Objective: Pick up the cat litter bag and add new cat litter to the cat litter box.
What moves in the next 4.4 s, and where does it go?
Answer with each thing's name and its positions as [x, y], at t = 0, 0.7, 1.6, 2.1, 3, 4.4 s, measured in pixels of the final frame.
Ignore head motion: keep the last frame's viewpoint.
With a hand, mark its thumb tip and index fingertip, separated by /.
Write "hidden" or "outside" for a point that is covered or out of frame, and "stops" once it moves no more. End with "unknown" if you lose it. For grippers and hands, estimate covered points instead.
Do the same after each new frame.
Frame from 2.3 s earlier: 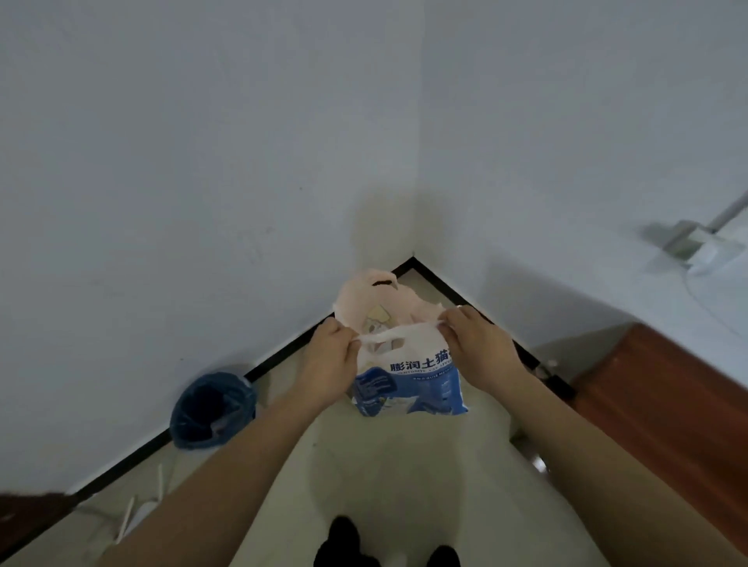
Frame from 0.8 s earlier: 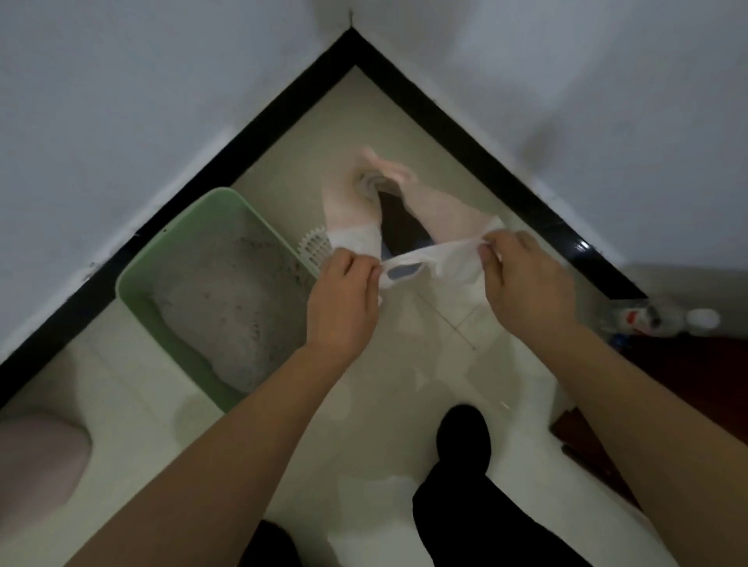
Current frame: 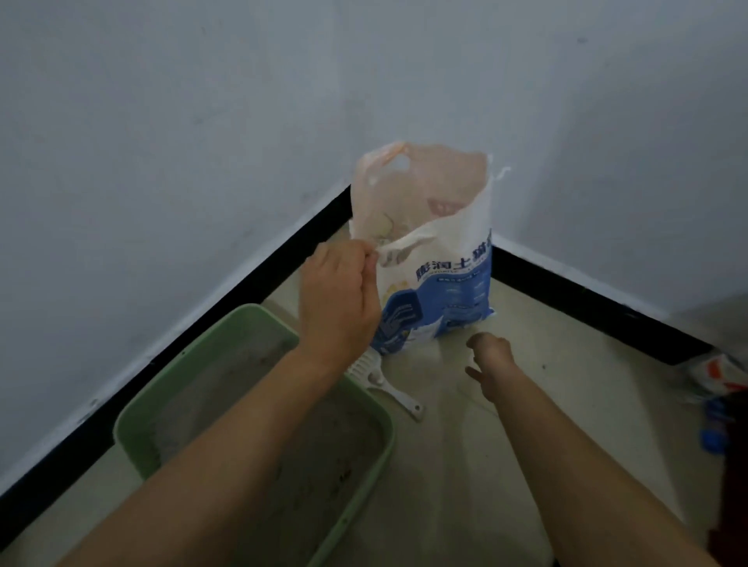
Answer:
blue and white cat litter bag: [427, 255] [443, 252] [397, 281] [388, 276] [332, 300] [374, 316]
left hand: [365, 254]/[364, 262] [485, 233]/[462, 225] [255, 195]/[268, 191] [37, 220]/[74, 212] [2, 273]/[40, 257] [138, 305]/[146, 278]
right hand: [471, 340]/[488, 341] [449, 339]/[456, 330] [515, 294]/[465, 304] [594, 188]/[570, 236] [512, 240]/[523, 277] [485, 245]/[501, 280]

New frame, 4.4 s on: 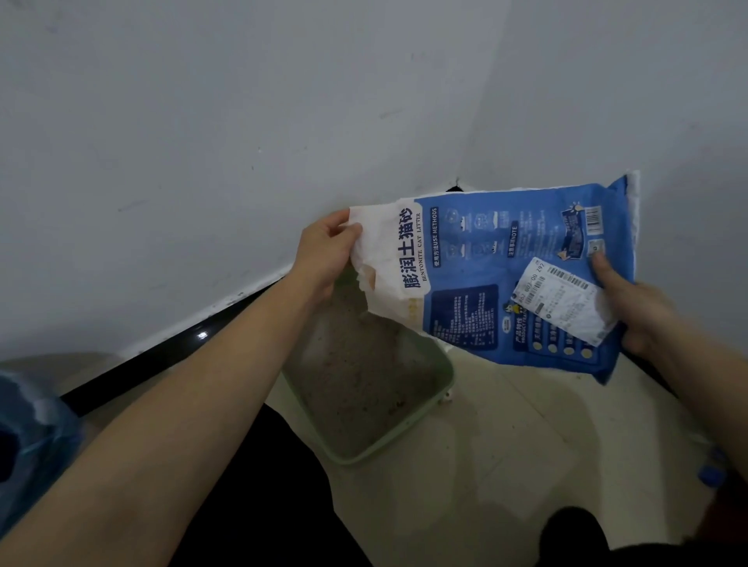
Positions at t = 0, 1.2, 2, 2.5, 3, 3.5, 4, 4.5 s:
blue and white cat litter bag: [497, 276] [480, 261] [473, 269] [467, 270] [467, 292] [471, 291] [471, 285] [481, 300]
left hand: [356, 228]/[358, 214] [338, 239]/[341, 207] [341, 233]/[350, 218] [340, 243]/[347, 236] [322, 249]/[324, 256] [327, 241]/[332, 242] [337, 273]/[342, 252] [349, 248]/[353, 251]
right hand: [587, 249]/[585, 279] [584, 223]/[582, 247] [573, 232]/[566, 252] [562, 229]/[556, 244] [560, 243]/[560, 260] [562, 246]/[568, 265] [581, 220]/[580, 252] [561, 260]/[571, 273]

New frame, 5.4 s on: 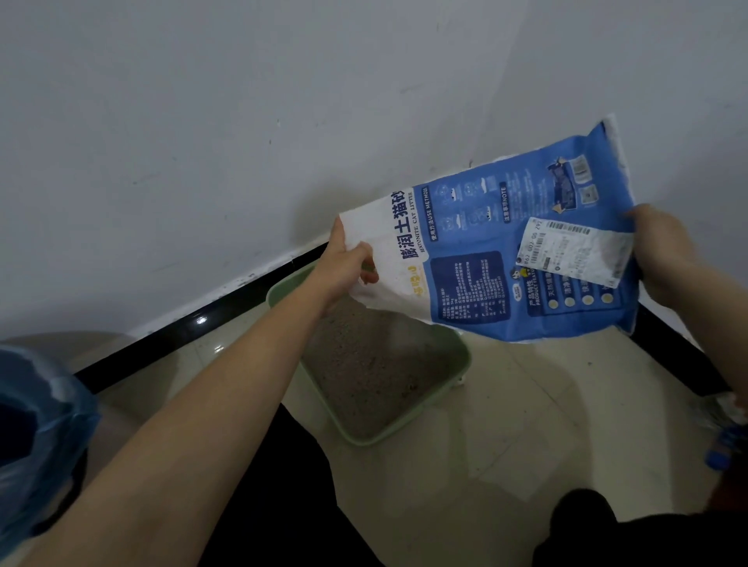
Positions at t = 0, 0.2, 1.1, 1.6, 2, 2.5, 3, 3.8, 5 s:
blue and white cat litter bag: [497, 243] [486, 241] [489, 247] [465, 251] [456, 265] [472, 244] [455, 245] [424, 228] [384, 224]
left hand: [368, 249]/[357, 216] [358, 268]/[332, 232] [349, 288]/[349, 298] [360, 320]/[346, 309] [359, 308]/[351, 304] [342, 285]/[350, 295] [325, 301]/[329, 306] [319, 316]/[326, 311] [245, 125]/[270, 158]
right hand: [628, 214]/[611, 224] [613, 202]/[596, 200] [603, 201]/[592, 211] [594, 232]/[579, 220] [568, 238]/[568, 238] [603, 205]/[602, 206] [576, 190]/[581, 188] [527, 142]/[523, 134] [491, 186]/[494, 179]

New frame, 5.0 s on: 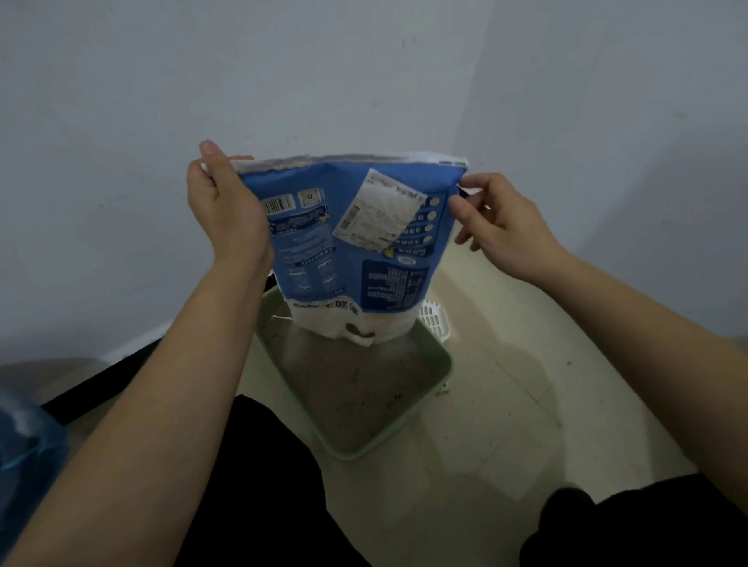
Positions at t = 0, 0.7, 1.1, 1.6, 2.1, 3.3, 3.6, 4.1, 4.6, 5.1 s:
blue and white cat litter bag: [353, 240] [349, 251] [354, 270] [365, 246] [377, 246] hidden hidden outside [435, 161] [405, 118]
left hand: [207, 147]/[234, 179] [200, 129]/[227, 161] [191, 144]/[235, 159] [193, 145]/[232, 157] [224, 165]/[256, 186] unknown
right hand: [456, 199]/[459, 192] [461, 194]/[445, 183] [465, 187]/[452, 189] [469, 167]/[458, 175] [477, 192]/[469, 195] unknown

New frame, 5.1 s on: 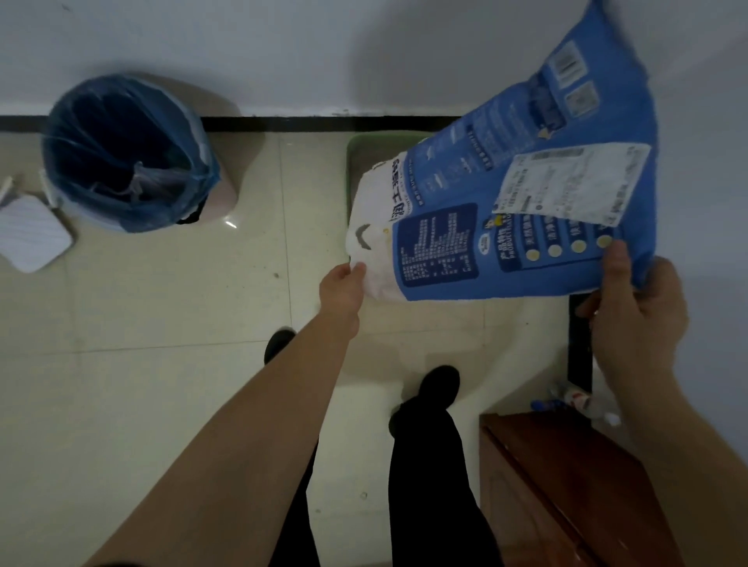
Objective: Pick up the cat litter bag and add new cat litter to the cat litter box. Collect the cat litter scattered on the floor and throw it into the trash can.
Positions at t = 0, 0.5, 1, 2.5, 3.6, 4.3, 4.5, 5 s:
blue and white cat litter bag: [514, 193] [479, 276] outside hidden outside outside outside hidden
left hand: [362, 266]/[365, 269] [319, 299]/[322, 302] outside unknown
right hand: [631, 242]/[621, 272] [652, 331]/[625, 363] [602, 443]/[557, 471] unknown

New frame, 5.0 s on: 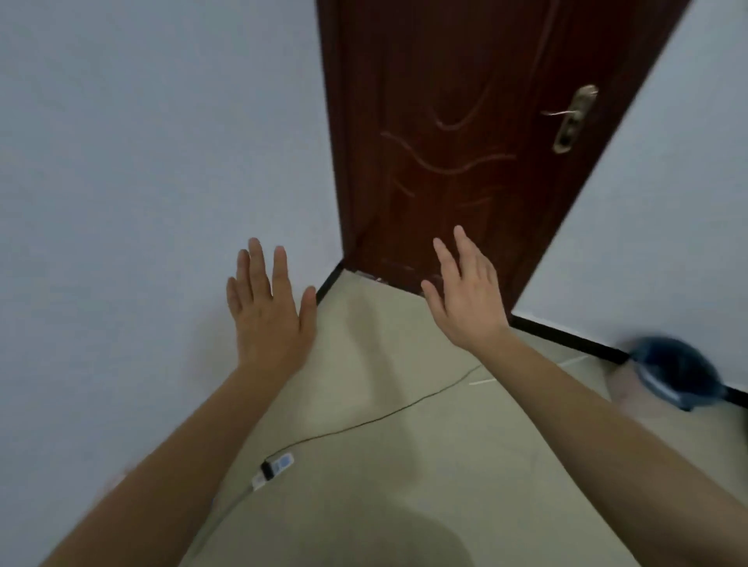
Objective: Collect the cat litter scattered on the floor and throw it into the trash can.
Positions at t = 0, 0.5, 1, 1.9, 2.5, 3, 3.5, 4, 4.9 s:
left hand: [309, 289]/[277, 252] outside outside outside [702, 483]/[688, 464] [684, 439]/[671, 422] [704, 470]/[705, 457] [686, 403]/[673, 388] [715, 420]/[713, 411]
right hand: [428, 283]/[442, 245] outside outside outside outside [733, 462]/outside [717, 480]/[719, 466] [730, 469]/[744, 461] [730, 470]/[745, 462]

